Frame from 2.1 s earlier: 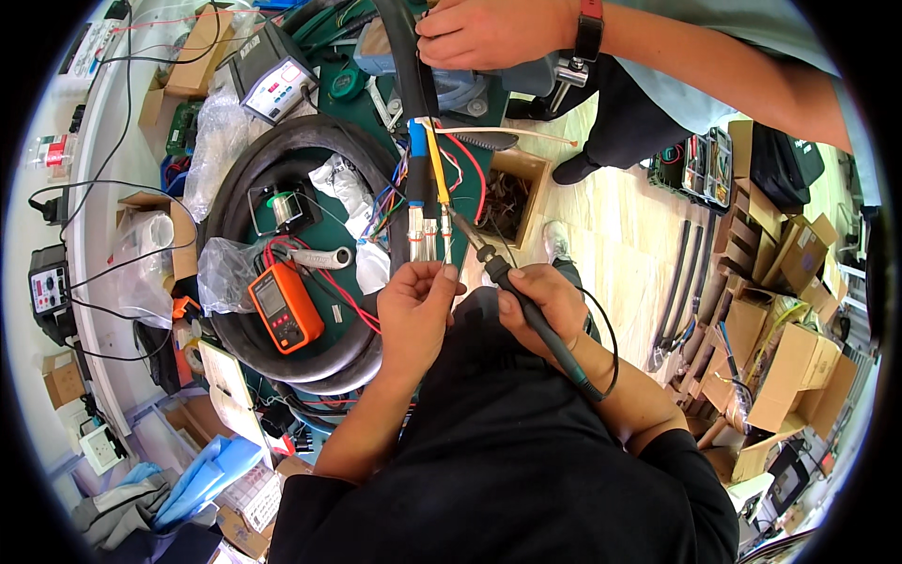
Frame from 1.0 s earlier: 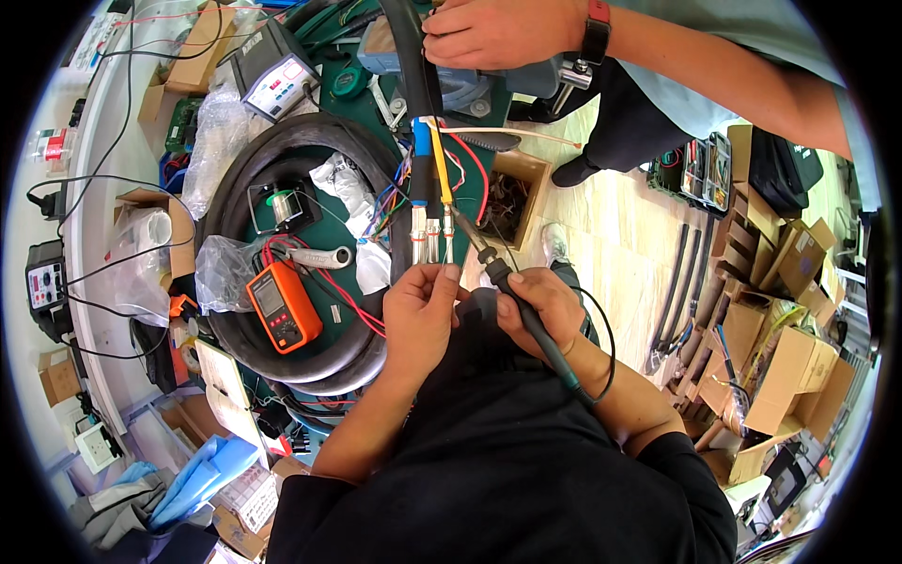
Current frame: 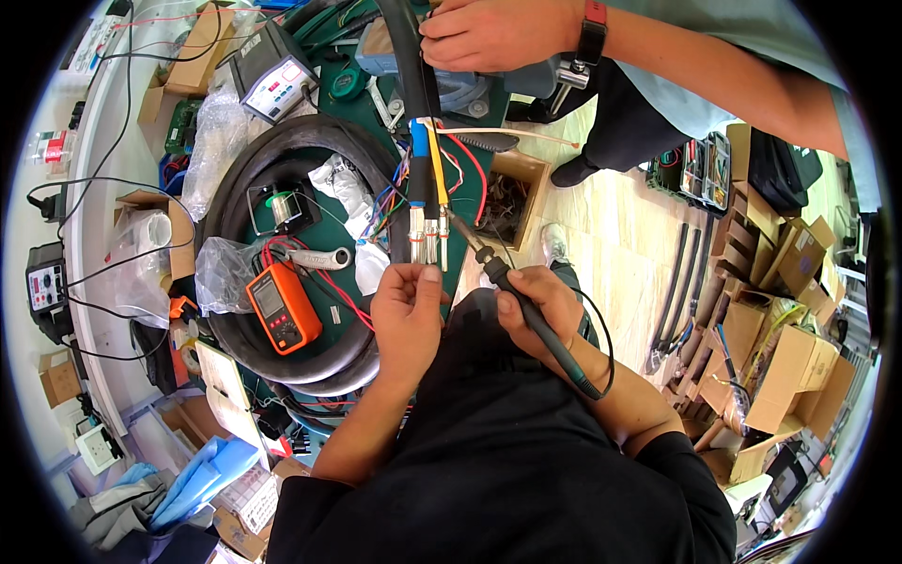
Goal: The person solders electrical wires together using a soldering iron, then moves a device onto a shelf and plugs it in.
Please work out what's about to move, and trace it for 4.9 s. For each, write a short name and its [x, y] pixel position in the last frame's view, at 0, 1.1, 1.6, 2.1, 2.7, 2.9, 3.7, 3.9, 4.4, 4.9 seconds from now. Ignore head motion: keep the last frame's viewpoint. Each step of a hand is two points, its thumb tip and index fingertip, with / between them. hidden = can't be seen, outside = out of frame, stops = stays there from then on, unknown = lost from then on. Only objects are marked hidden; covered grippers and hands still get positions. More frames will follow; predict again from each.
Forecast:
soldering iron with dark green handle: [513, 289] [528, 286] [522, 289] [514, 291] [526, 288] [532, 289] [524, 290] stops
left hand: [434, 268]/[431, 277] [424, 238]/[413, 244] [424, 238]/[414, 244] [425, 237]/[416, 244] [427, 241]/[419, 244] [424, 243]/[418, 241] [427, 239]/[420, 239] stops

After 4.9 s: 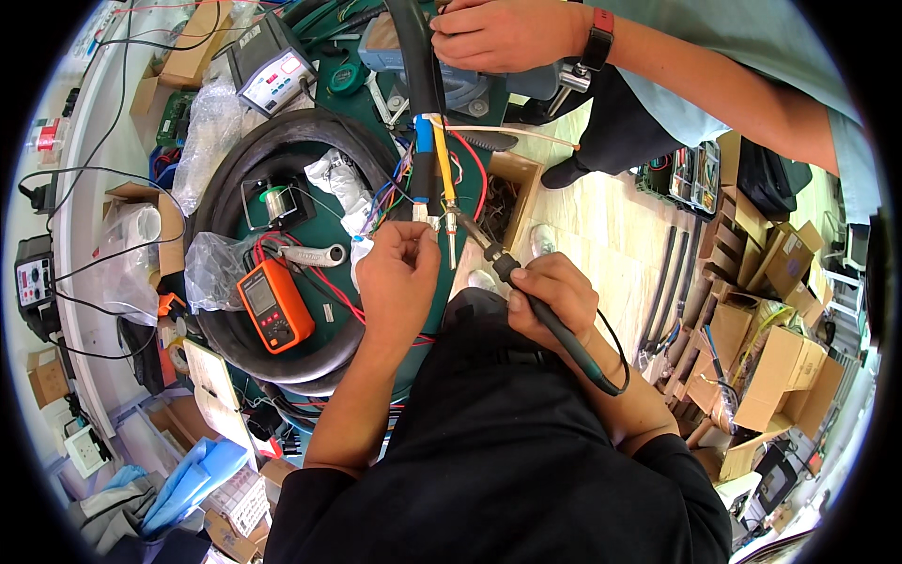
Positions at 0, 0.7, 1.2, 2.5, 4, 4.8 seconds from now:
soldering iron with dark green handle: [524, 288] [535, 275] [546, 256] [538, 273] [573, 259] [604, 221]
thin silver solder wire: [327, 209] [325, 208] [326, 208] [326, 207] [334, 232] [407, 279]
left hand: [429, 234]/[422, 236] [430, 230]/[424, 233] [430, 231]/[423, 237] [441, 224]/[431, 226] [439, 273]/[431, 271] [484, 261]/[474, 256]
right hand: [515, 286]/[521, 273] [523, 273]/[530, 259] [540, 251]/[539, 240] [527, 266]/[532, 253] [575, 261]/[577, 247] [618, 233]/[620, 208]

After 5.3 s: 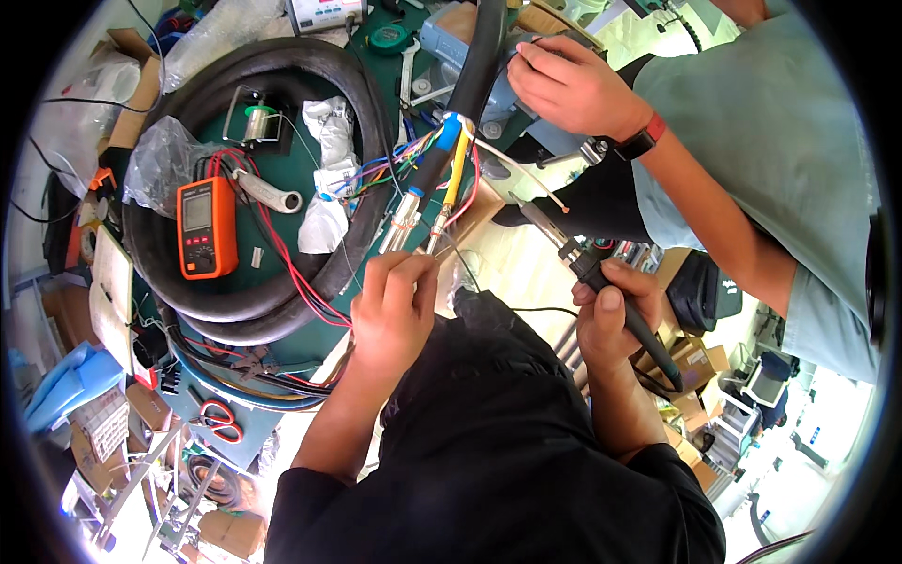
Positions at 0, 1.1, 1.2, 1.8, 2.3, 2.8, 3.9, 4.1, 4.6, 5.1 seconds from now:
soldering iron with dark green handle: [593, 278] [589, 325] [587, 331] [574, 361] [562, 352] [558, 350] [548, 359] [543, 365] [543, 373] [564, 388]
thin silver solder wire: [347, 257] [265, 251] [278, 253] [307, 239] [314, 243] [314, 258] [324, 263] [338, 256] [331, 260] [335, 242]
left hand: [429, 267]/[420, 261] [247, 261]/[276, 269] [254, 259]/[283, 269] [290, 250]/[302, 262] [307, 259]/[309, 275] [298, 269]/[297, 262] [316, 270]/[313, 266] [320, 273]/[316, 267] [313, 269]/[310, 269] [314, 262]/[312, 264]
right hand: [606, 295]/[608, 272] [604, 346]/[606, 323] [600, 352]/[603, 328] [580, 378]/[587, 358] [563, 362]/[570, 340] [560, 355]/[565, 339] [551, 367]/[556, 355] [547, 378]/[551, 356] [549, 388]/[555, 365] [577, 417]/[581, 382]

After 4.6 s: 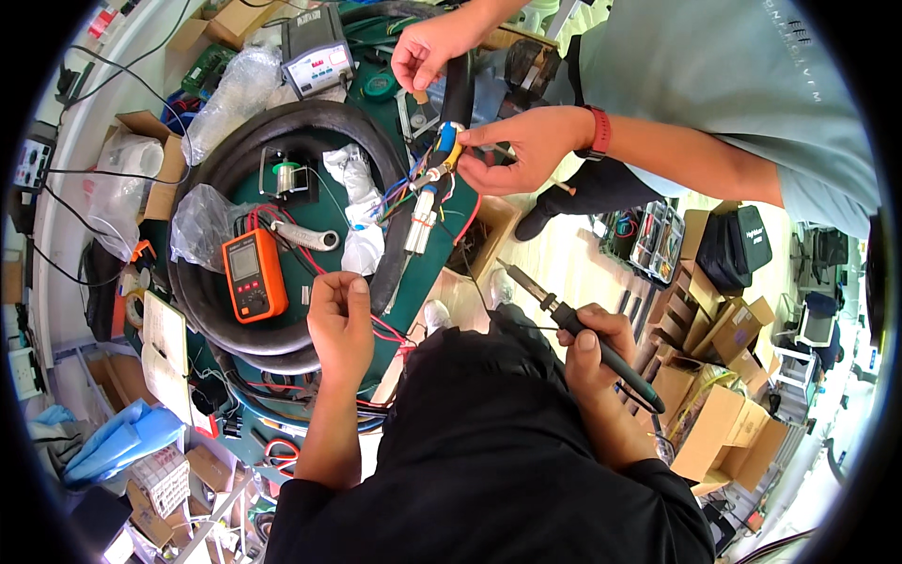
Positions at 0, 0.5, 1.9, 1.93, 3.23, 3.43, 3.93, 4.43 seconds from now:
soldering iron with dark green handle: [575, 324] [593, 324] [655, 255] [660, 244] [628, 140] [625, 141] [616, 133] [622, 144]
thin silver solder wire: [374, 271] [375, 254] [373, 213] [376, 202] [484, 97] stops
left hand: [359, 280]/[357, 283] [360, 273]/[359, 277] [359, 229]/[352, 238] [362, 222]/[355, 231] [472, 103]/[461, 111] stops
right hand: [583, 334]/[585, 317] [610, 344]/[608, 319] [685, 286]/[679, 249] [690, 279]/[684, 241] [635, 144]/[639, 136] [628, 141]/[636, 132] [618, 134]/[624, 125] [622, 143]/[629, 138]

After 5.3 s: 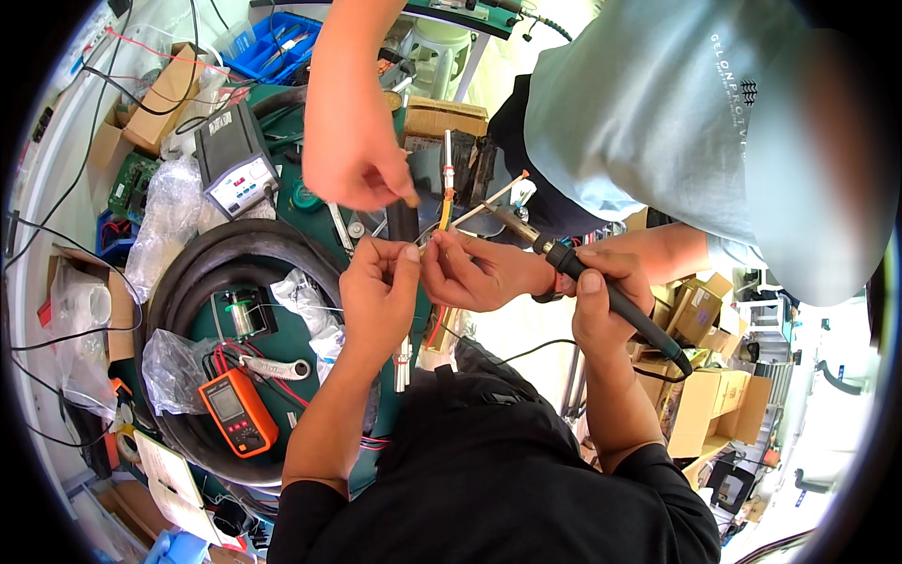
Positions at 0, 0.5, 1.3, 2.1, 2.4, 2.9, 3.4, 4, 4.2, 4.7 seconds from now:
soldering iron with dark green handle: [581, 272] [560, 256] [548, 245] [548, 248] [548, 247] [551, 248] [550, 253] [595, 356] [626, 384] [639, 399]
thin silver solder wire: [424, 233] [422, 211] [423, 210] [424, 211] [423, 211] [422, 208] stops
left hand: [410, 248]/[404, 255] [409, 228]/[403, 237] [411, 227]/[405, 237] [412, 227]/[407, 237] [412, 226]/[407, 236] [411, 225]/[405, 234] stops
right hand: [581, 272]/[585, 258] [552, 257]/[558, 242] [540, 245]/[546, 230] [548, 247]/[549, 234] [548, 247]/[552, 235] [548, 245]/[552, 234] [547, 250]/[549, 239] [628, 369]/[619, 345] [665, 393]/[646, 381] [670, 394]/[653, 396]

